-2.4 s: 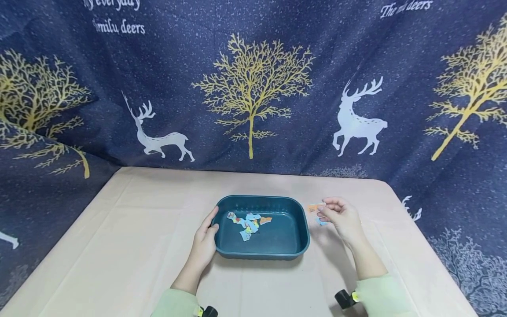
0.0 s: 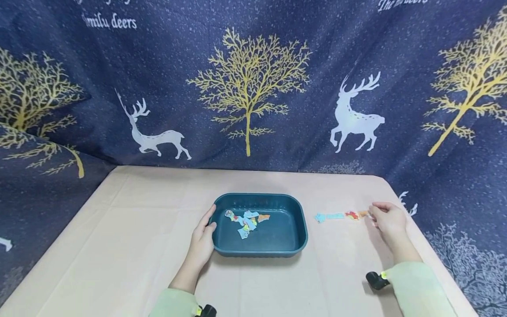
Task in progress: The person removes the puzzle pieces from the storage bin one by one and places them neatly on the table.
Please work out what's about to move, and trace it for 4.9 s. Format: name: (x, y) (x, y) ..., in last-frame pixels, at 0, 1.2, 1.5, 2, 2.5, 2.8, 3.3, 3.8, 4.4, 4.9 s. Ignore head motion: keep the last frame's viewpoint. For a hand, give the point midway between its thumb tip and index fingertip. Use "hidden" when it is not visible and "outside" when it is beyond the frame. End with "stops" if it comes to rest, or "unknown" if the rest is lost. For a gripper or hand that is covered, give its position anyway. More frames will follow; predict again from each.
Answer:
small orange puzzle piece: (264, 217) (264, 217) (264, 217) (261, 218) (262, 222) (261, 220) (279, 208) (317, 205) (358, 205) (376, 212)
right hand: (372, 206) (276, 205) (263, 211) (261, 218) (263, 224) (262, 219) (280, 206) (320, 204) (362, 202) (382, 206)

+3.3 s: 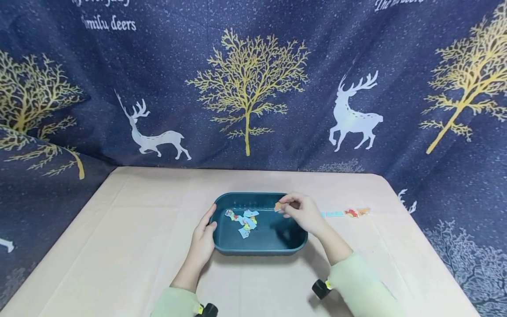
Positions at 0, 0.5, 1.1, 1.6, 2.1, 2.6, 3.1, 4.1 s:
small orange puzzle piece: (279, 207) (316, 204) (357, 203) (375, 210) stops
right hand: (280, 205) (319, 202) (361, 200) (381, 204) (381, 209) (386, 211) (367, 203) (299, 202)

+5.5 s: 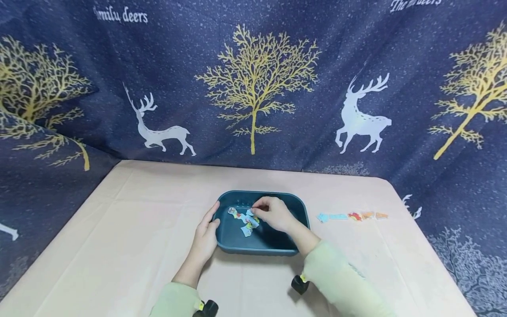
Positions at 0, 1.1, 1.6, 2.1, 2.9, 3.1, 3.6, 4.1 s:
short blue and yellow puzzle piece: (253, 221) (252, 220) (254, 219) (257, 220) (280, 212) (286, 212) (301, 216) (313, 213)
right hand: (251, 211) (245, 222) (249, 218) (257, 212) (284, 208) (290, 209) (307, 214) (321, 213)

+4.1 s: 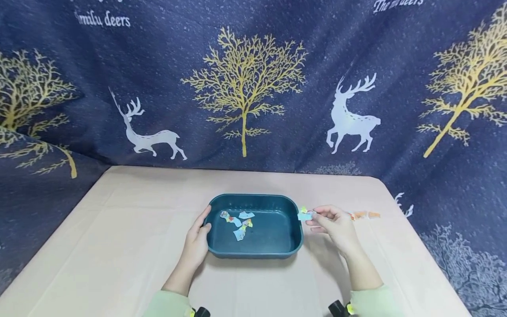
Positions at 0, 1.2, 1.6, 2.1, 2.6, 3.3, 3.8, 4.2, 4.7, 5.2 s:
short blue and yellow puzzle piece: (305, 214) (317, 223) (317, 227) (317, 230) stops
right hand: (312, 214) (325, 226) (324, 229) (324, 230) (324, 230) (327, 228) (323, 220) (314, 214) (293, 210) (267, 211)

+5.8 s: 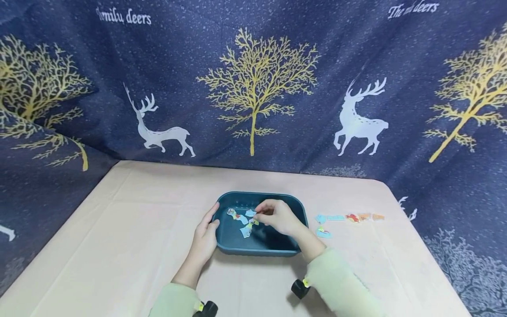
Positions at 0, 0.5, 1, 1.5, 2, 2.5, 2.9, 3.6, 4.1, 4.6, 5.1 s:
long blue and yellow puzzle piece: (249, 227) (249, 227) (249, 228) (249, 231) (250, 235) (251, 230) (264, 222) (294, 213) (318, 215) (337, 216) (344, 221)
right hand: (254, 216) (255, 221) (252, 225) (253, 227) (256, 232) (260, 228) (273, 219) (303, 211) (328, 210) (346, 212) (351, 215)

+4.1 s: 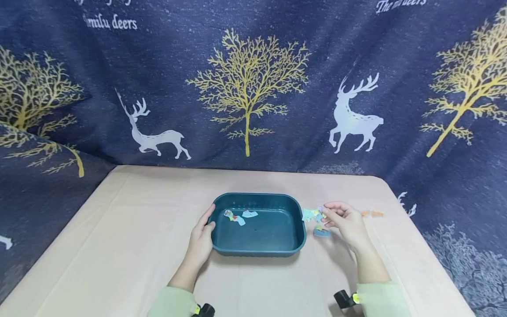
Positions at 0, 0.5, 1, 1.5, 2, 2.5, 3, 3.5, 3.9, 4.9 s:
long blue and yellow puzzle piece: (313, 214) (332, 214) (340, 220) (341, 225) (340, 226) (336, 228) stops
right hand: (323, 208) (342, 210) (347, 213) (348, 215) (349, 215) (354, 214) (351, 213) (332, 206) (312, 200) (262, 203)

